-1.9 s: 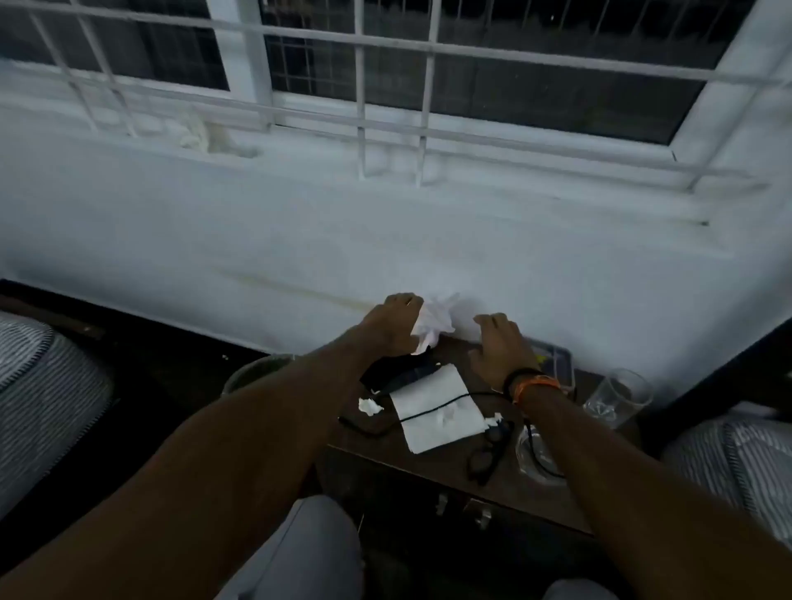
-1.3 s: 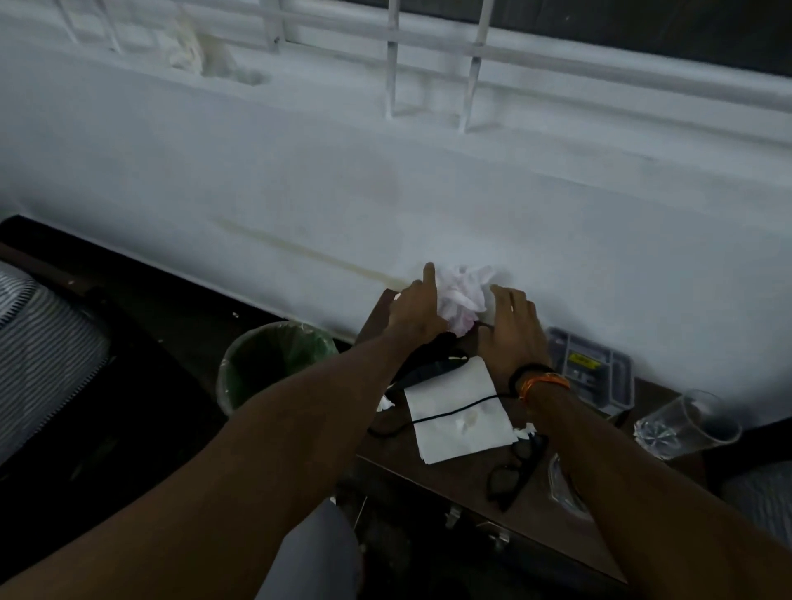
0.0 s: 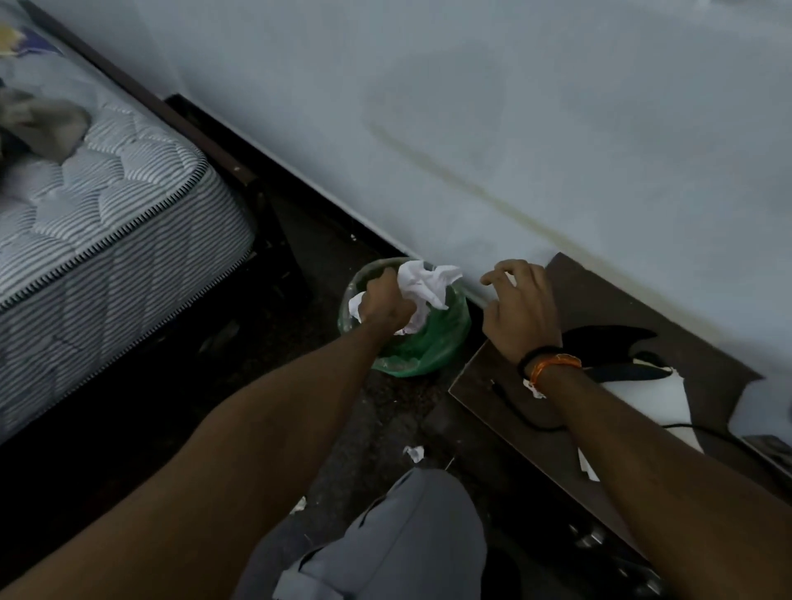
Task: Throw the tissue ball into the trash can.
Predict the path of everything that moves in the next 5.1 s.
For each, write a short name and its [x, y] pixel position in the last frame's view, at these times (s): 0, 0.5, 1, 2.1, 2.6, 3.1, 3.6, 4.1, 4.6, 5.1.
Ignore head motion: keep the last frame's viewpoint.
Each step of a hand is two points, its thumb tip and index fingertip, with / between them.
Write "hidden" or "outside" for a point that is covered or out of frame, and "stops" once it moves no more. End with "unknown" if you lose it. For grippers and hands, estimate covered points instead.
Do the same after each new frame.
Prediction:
large crumpled white tissue ball: [421, 289] [406, 333] stops
small white tissue scrap: [533, 388] [533, 388] [534, 382] [583, 405] hidden hidden hidden hidden [651, 367] [455, 314]
small white tissue scrap: [732, 489] [732, 489] [732, 489] [732, 489] [732, 489] [741, 487] [735, 472] hidden hidden hidden
small white tissue scrap: hidden outside outside outside outside outside outside outside [784, 437] [505, 321]
left hand: [407, 305]/[397, 284] [444, 304]/[441, 291] [551, 404]/[522, 372] [612, 431]/[616, 412] [663, 453]/[683, 465] [756, 503]/[731, 487] [733, 476]/[727, 474] [700, 436]/[725, 454] [677, 394]/[684, 391] [479, 342]/[471, 335]
right hand: [496, 299]/[488, 287] [590, 323]/[579, 299] [705, 424]/[686, 412] [637, 457]/[655, 430] outside/[756, 450] outside outside outside outside [514, 332]/[505, 342]

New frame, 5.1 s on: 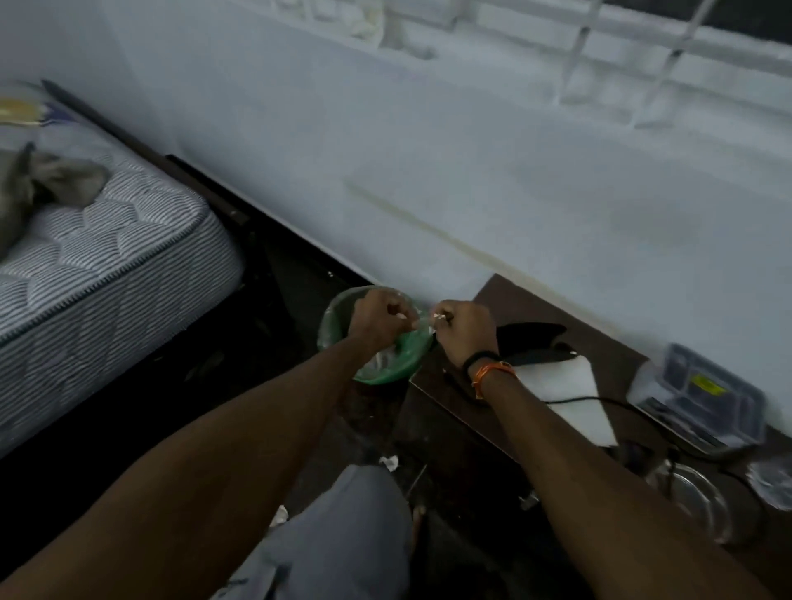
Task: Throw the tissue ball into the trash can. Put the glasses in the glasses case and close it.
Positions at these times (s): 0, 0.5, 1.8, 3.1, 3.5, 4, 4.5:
small white tissue scrap: [401, 315] [360, 318] hidden hidden hidden hidden hidden
small white tissue scrap: [439, 319] [379, 319] hidden hidden hidden hidden hidden
small white tissue scrap: [280, 516] [280, 516] hidden [331, 333] [352, 325] hidden hidden
small white tissue scrap: [390, 463] [390, 463] [372, 457] [352, 326] hidden hidden hidden
left hand: [416, 329]/[410, 325] [358, 322]/[358, 315] [294, 500]/[270, 497] [338, 339]/[345, 333] [361, 336]/[358, 326] [446, 340]/[442, 346] [508, 356]/[499, 345]
right hand: [439, 318]/[434, 327] [384, 320]/[382, 320] [376, 476]/[373, 451] [352, 331]/[356, 327] [385, 318]/[380, 300] [520, 348]/[514, 323] [641, 449]/[629, 433]

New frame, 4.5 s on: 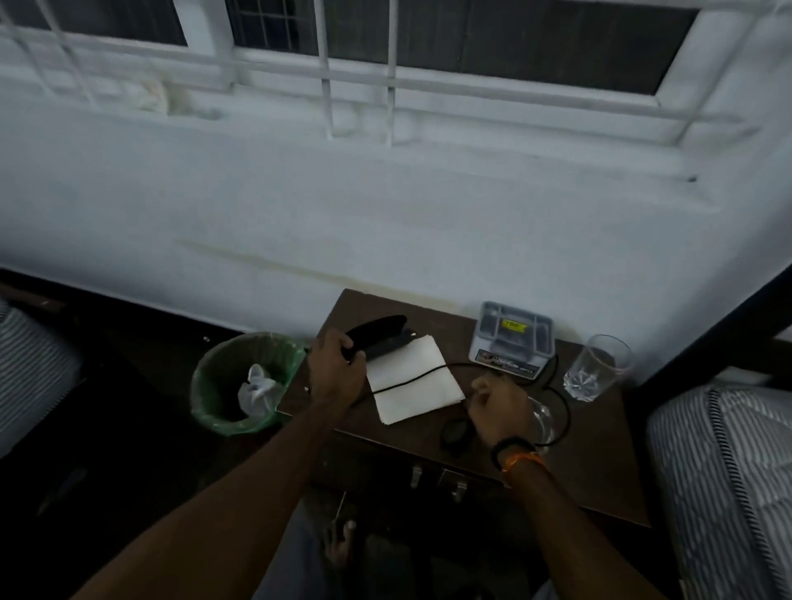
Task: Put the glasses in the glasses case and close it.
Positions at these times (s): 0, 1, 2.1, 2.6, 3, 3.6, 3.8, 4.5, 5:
black-framed glasses: [459, 433] [458, 406] [460, 393] [423, 334] [397, 351] [391, 358] [391, 354] [407, 361] hidden
black glasses case with gold lettering: [377, 336] [380, 340] [401, 346] [405, 352] [404, 353] [402, 355] [401, 355] [410, 360] [412, 369]
left hand: [362, 356]/[351, 349] [367, 343]/[356, 337] [392, 360]/[383, 323] [392, 372]/[389, 329] [390, 378]/[390, 333] [390, 381]/[390, 336] [391, 382]/[389, 339] [390, 386]/[376, 357] [385, 379]/[389, 357]
right hand: [483, 397]/[474, 388] [452, 406]/[484, 395] [456, 394]/[479, 405] [439, 353]/[440, 336] [421, 365]/[414, 348] [417, 363]/[406, 355] [415, 365]/[407, 352] [433, 356]/[434, 353] [434, 374]/[436, 350]

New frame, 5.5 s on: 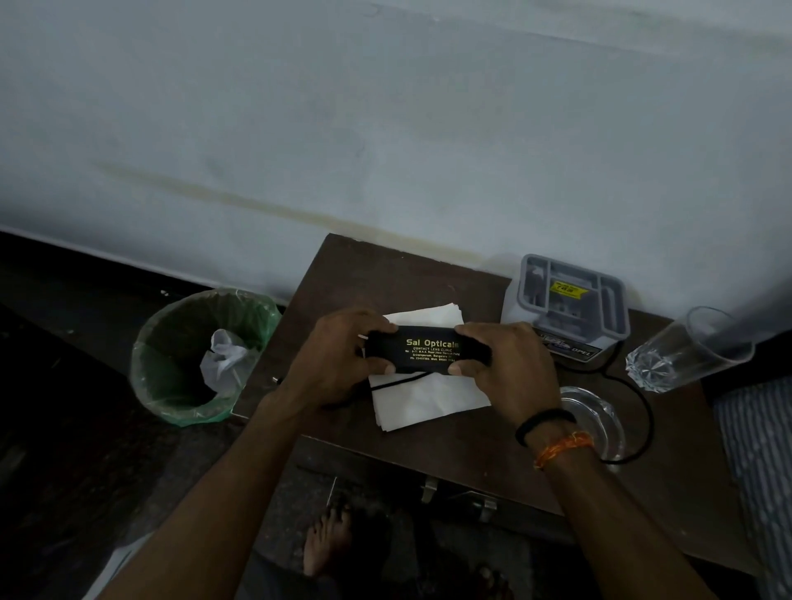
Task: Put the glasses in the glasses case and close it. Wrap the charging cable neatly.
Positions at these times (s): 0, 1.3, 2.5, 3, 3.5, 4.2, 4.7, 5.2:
black glasses case with gold lettering: [424, 349] [382, 273] stops
black charging cable: [601, 374] [601, 374] [601, 374] [601, 374] [536, 348] [572, 349] [547, 299] [533, 244]
left hand: [393, 371]/[393, 326] [352, 317]/[352, 277] [338, 316]/[342, 269] [353, 326]/[356, 311] [437, 378]/[426, 352] [479, 338]/[473, 320] [478, 336]/[470, 358] [547, 297]/[584, 273]
right hand: [449, 364]/[460, 326] [416, 310]/[417, 281] [372, 271]/[378, 247] [444, 310]/[437, 308] [507, 411]/[502, 401] [478, 370]/[482, 314] [609, 311]/[609, 283] [609, 312]/[592, 275]

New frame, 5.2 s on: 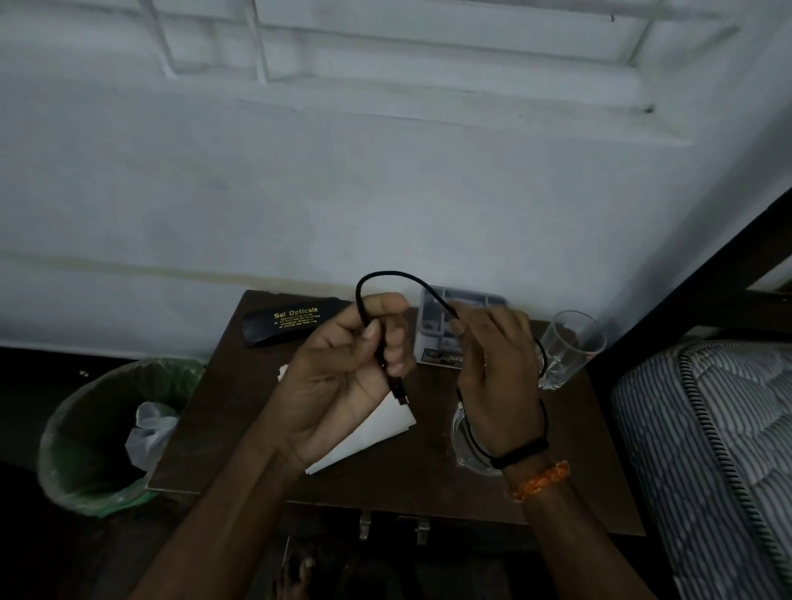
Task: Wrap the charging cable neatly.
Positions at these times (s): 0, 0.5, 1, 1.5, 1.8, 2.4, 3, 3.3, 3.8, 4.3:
black charging cable: [415, 280] [403, 341] [403, 362] [426, 372] [428, 351] [402, 336] [422, 345] [437, 353] [427, 331] [396, 321]
left hand: [391, 329]/[415, 306] [373, 307]/[374, 276] [394, 341]/[405, 303] [426, 380]/[446, 388] [421, 357]/[461, 366] [388, 319]/[411, 317] [414, 368]/[427, 344] [431, 359]/[444, 374] [406, 345]/[409, 340] [375, 301]/[396, 285]
right hand: [472, 330]/[452, 302] [424, 360]/[413, 364] [421, 366]/[418, 378] [445, 354]/[440, 352] [469, 337]/[449, 331] [424, 366]/[421, 362] [442, 365]/[440, 360] [460, 349]/[457, 349] [459, 325]/[453, 318] [429, 341]/[447, 377]

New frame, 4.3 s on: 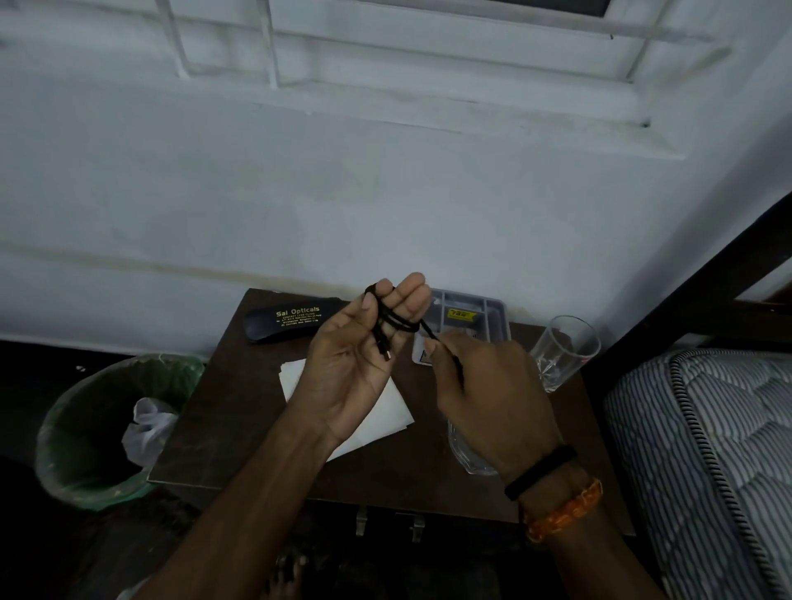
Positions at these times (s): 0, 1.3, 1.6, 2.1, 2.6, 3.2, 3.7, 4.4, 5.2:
black charging cable: [398, 322] [393, 326] [386, 338] [422, 390] [414, 370] [406, 360] [421, 394] [406, 362] [406, 369]
left hand: [380, 302]/[401, 286] [377, 323]/[397, 321] [393, 338]/[413, 324] [426, 369]/[439, 407] [406, 340]/[426, 363] [413, 356]/[422, 363] [430, 373]/[439, 408] [394, 332]/[416, 350] [396, 339]/[412, 364]
right hand: [431, 341]/[448, 376] [438, 352]/[428, 391] [397, 394]/[399, 412] [431, 382]/[437, 392] [446, 358]/[438, 379] [391, 408]/[392, 403] [452, 368]/[455, 377] [427, 385]/[413, 403] [425, 391]/[410, 354]

